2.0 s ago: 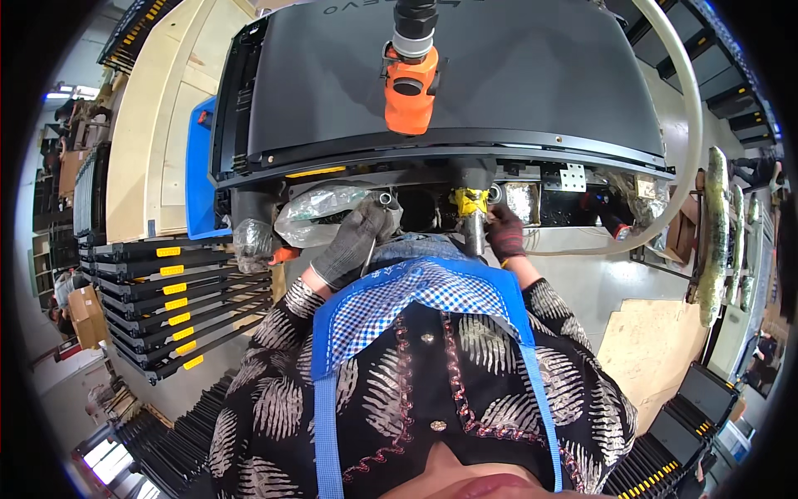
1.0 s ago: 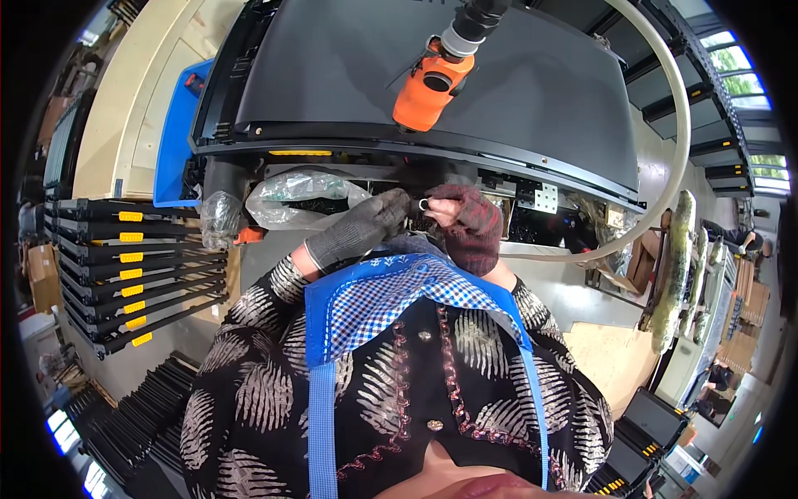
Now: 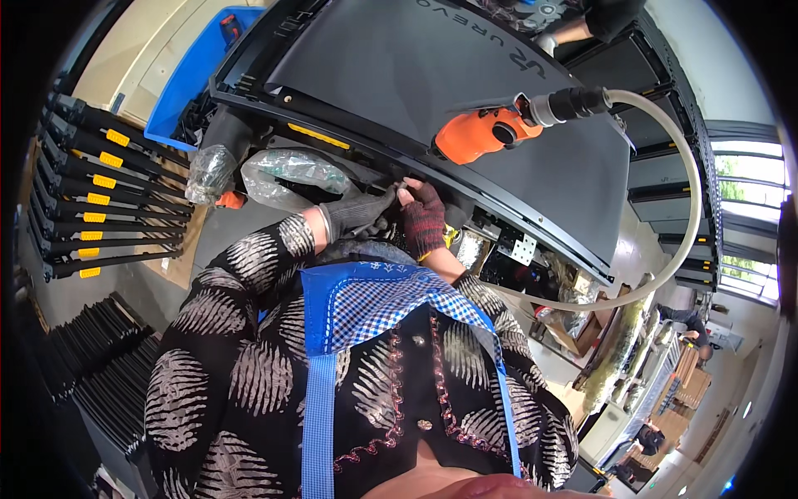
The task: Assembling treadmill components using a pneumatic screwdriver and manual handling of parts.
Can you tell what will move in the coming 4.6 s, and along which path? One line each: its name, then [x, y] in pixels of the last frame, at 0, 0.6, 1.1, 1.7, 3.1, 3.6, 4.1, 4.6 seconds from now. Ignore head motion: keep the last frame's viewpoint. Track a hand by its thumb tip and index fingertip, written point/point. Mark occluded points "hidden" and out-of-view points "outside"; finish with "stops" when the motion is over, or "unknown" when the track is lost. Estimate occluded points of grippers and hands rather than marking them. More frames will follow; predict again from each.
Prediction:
orange pneumatic screwdriver: [489, 132] [489, 132] [489, 132] [489, 128] [493, 141] [526, 343] [541, 355] [598, 349]
metal socket wrench: [370, 225] [388, 209] hidden hidden hidden hidden hidden hidden
left hand: [398, 187]/[393, 219] [407, 171]/[403, 187] [424, 169]/[428, 164] [422, 167]/[426, 165] [382, 211]/[377, 212] [393, 209]/[389, 209] [434, 253]/[441, 257] [512, 290]/[513, 289]
right hand: [400, 192]/[405, 179] [405, 194]/[416, 159] [470, 161]/[513, 120] [454, 128]/[476, 95] [478, 128]/[512, 102] [522, 367]/[559, 355] [541, 374]/[575, 360] [595, 363]/[621, 346]

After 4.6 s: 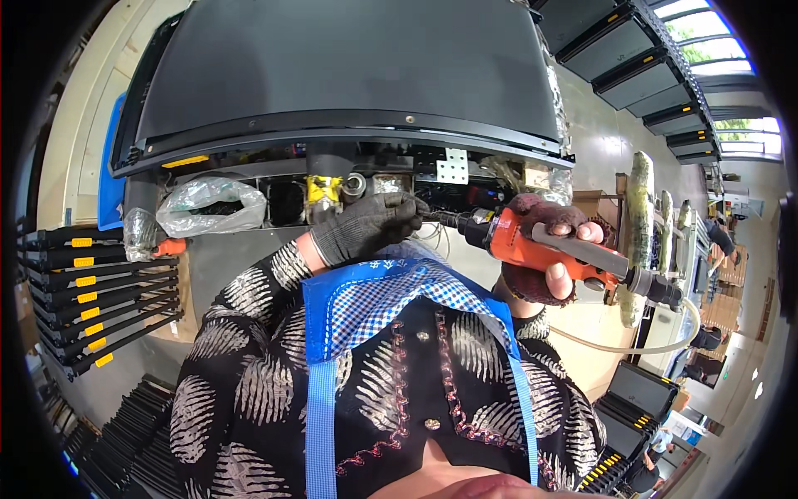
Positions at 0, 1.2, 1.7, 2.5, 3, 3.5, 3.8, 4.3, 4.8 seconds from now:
orange pneumatic screwdriver: [552, 249] [606, 145] [600, 120] [598, 117] [599, 113] [629, 153] [571, 193] [556, 188] [550, 160]
left hand: [414, 216]/[425, 215] [524, 168]/[534, 162] [444, 177]/[452, 189] [423, 172]/[434, 176] [427, 174]/[438, 180] [424, 179]/[436, 182] [427, 186]/[443, 186] [427, 180]/[436, 176] [419, 154]/[421, 151]
right hand: [555, 272]/[588, 231] [596, 127]/[614, 117] [590, 104]/[603, 97] [590, 109]/[603, 92] [592, 106]/[604, 90] [628, 157]/[645, 131] [578, 211]/[595, 176] [559, 203]/[575, 172] [557, 168]/[578, 134]

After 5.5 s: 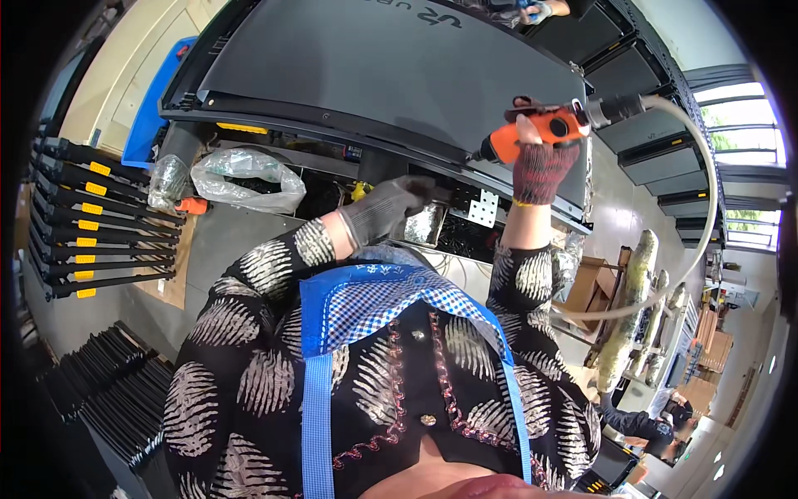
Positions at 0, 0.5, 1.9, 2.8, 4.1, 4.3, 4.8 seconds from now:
orange pneumatic screwdriver: [539, 132] [525, 129] [210, 124] [185, 51] [177, 55] [184, 60] [469, 260]
left hand: [420, 188]/[430, 181] [346, 181]/[355, 181] [245, 131]/[262, 132] [284, 146]/[285, 112] [278, 153]/[288, 113] [279, 151]/[290, 111] [287, 140]/[292, 101]
right hand: [527, 112]/[548, 103] [509, 109]/[532, 101] [248, 134]/[263, 93] [174, 67]/[178, 49] [171, 64]/[172, 44] [200, 61]/[207, 27] [484, 248]/[497, 248]

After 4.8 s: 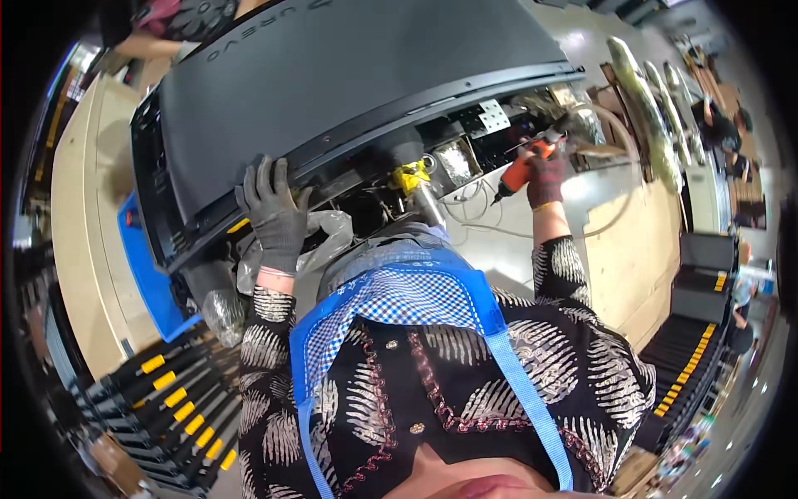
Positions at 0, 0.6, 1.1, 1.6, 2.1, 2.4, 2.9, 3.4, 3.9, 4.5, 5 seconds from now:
orange pneumatic screwdriver: [526, 163] [494, 186] stops
silver metal roller: hidden hidden hidden hidden hidden [514, 319] [503, 328] [559, 346] [622, 355] [633, 167] [568, 15]
left hand: [303, 190]/[280, 156] [304, 153]/[314, 116] [300, 149]/[305, 112] [456, 34]/[472, 13] [604, 189]/[614, 166] [613, 284]/[621, 256] [602, 269]/[613, 240] [562, 238]/[568, 221] [557, 130]/[546, 110] [546, 121]/[535, 106] [552, 86]/[542, 73]
right hand: [524, 146]/[533, 138] [484, 183]/[495, 181] [482, 303]/[484, 295] [574, 381]/[575, 387] [512, 374]/[511, 374] [489, 347]/[486, 344] [487, 353]/[478, 356] [555, 359]/[551, 361] [641, 358]/[640, 352] [663, 178]/[658, 179] [619, 75]/[614, 73]

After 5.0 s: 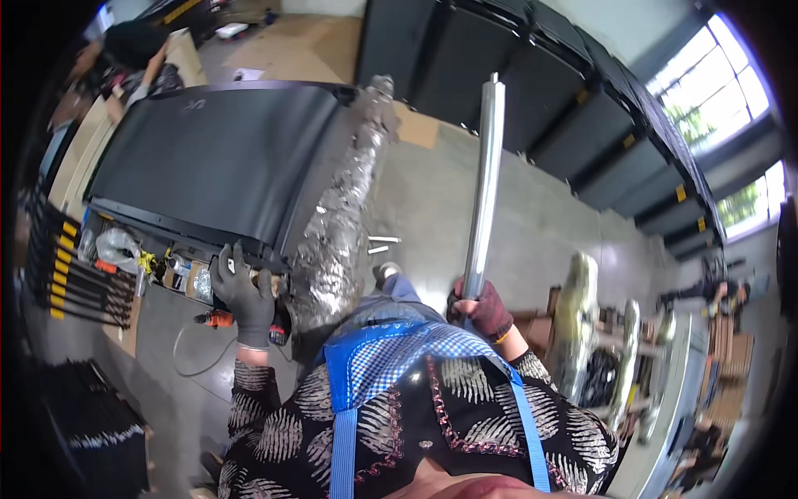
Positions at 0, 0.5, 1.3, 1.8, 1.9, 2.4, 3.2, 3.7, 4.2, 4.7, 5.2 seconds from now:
silver metal roller: [486, 193] [395, 103] [284, 177] [285, 176] [287, 177] [303, 177] hidden hidden hidden hidden hidden
black plastic end cap: hidden [347, 96] [347, 96] [347, 96] [347, 96] [347, 96] [339, 194] [345, 241] [346, 240] [336, 239] [293, 289]
long black bolts: hidden hidden hidden hidden hidden hidden hidden hidden hidden [231, 308] [303, 309]
left hand: [262, 266]/[234, 243] [251, 221]/[240, 204] [251, 244]/[227, 249] [248, 269]/[238, 270] [248, 269]/[238, 270] [266, 270]/[253, 267] [276, 310]/[269, 307] [283, 290]/[281, 290] [286, 302]/[287, 305] [236, 311]/[242, 304] [310, 313]/[311, 298]
right hand: [459, 305]/[457, 298] [461, 134]/[461, 120] [330, 86]/[314, 82] [326, 88]/[316, 87] [325, 90]/[319, 88] [342, 90]/[335, 87] [345, 195]/[349, 189] [351, 250]/[355, 244] [349, 247]/[355, 243] [343, 246]/[348, 241] [311, 297]/[303, 293]

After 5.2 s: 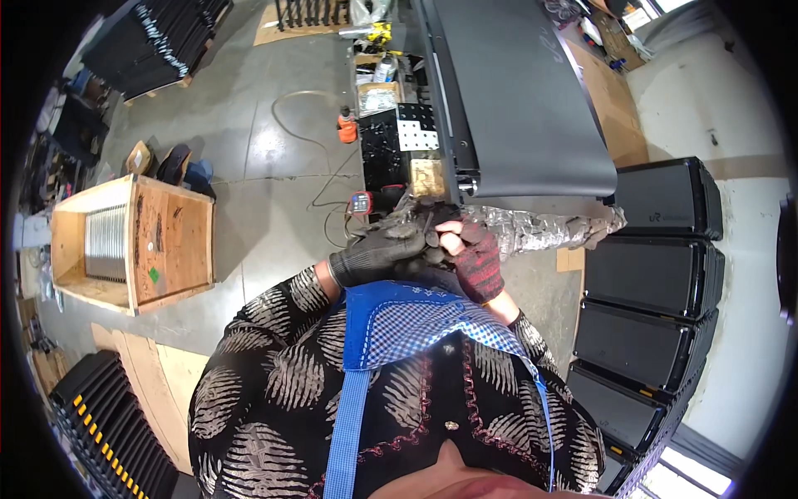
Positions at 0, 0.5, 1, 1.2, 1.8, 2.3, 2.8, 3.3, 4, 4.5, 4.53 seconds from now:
long black bolts: [421, 233] [349, 234] [312, 226] [307, 227] [308, 221] [301, 223] [307, 212] [328, 187] [338, 205] stops
small metal washers: hidden hidden hidden hidden hidden hidden [365, 71] [334, 169] [339, 192] [343, 183] [341, 186]
left hand: [423, 244]/[433, 237] [347, 242]/[356, 219] [317, 232]/[328, 221] [310, 235]/[319, 226] [309, 231]/[322, 225] [301, 229]/[316, 223] [308, 223]/[315, 211] [329, 203]/[320, 169] [335, 216]/[340, 188] [330, 219]/[328, 181] [331, 219]/[329, 181]
right hand: [440, 241]/[438, 228] [360, 258]/[356, 243] [374, 87]/[375, 84] [384, 98]/[387, 99] [384, 93]/[391, 93] [389, 95]/[395, 95] [370, 83]/[374, 84] [341, 169]/[335, 168] [358, 201]/[342, 192] [350, 183]/[343, 180] [348, 185]/[341, 182]

